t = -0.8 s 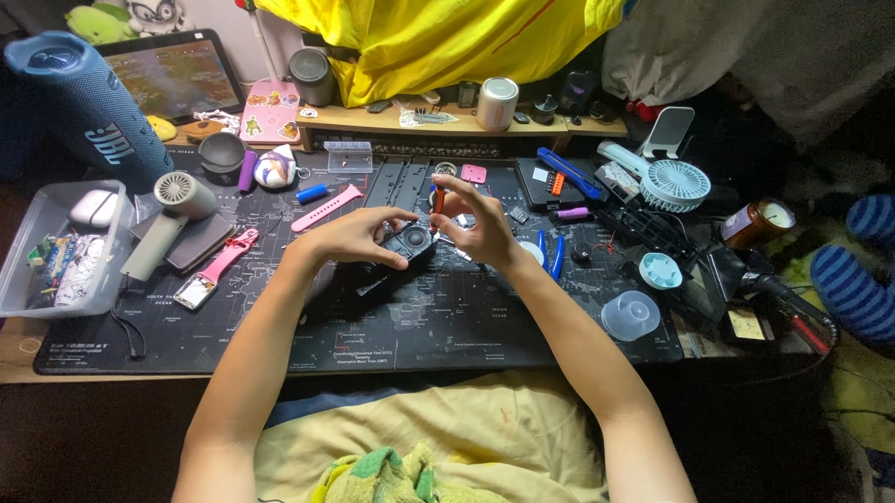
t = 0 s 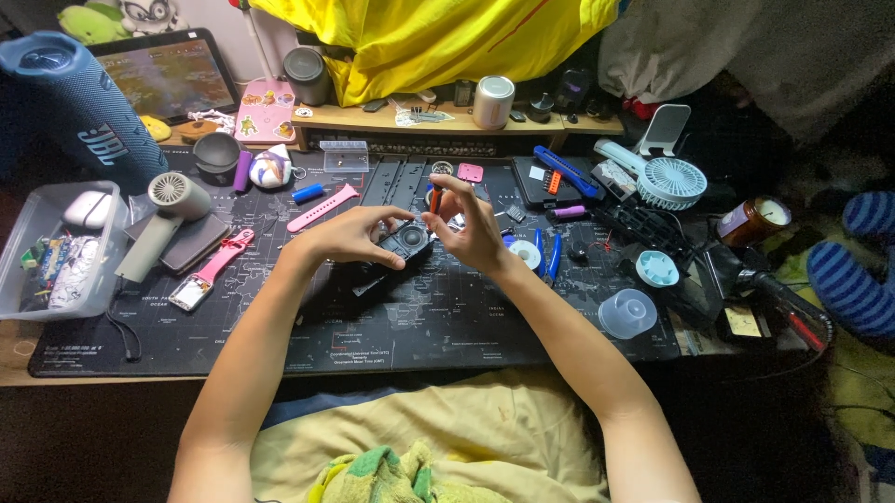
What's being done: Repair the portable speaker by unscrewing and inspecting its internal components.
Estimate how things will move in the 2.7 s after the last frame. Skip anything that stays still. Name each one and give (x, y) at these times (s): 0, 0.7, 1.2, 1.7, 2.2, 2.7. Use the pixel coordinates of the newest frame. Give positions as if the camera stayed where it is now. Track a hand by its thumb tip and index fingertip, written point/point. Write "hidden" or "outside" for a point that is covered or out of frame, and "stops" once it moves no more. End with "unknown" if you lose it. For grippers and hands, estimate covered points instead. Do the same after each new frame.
right hand: (424, 216)/(433, 173) (425, 212)/(438, 178) (424, 210)/(440, 179) (422, 210)/(438, 178) (430, 205)/(452, 168) (410, 229)/(428, 184)

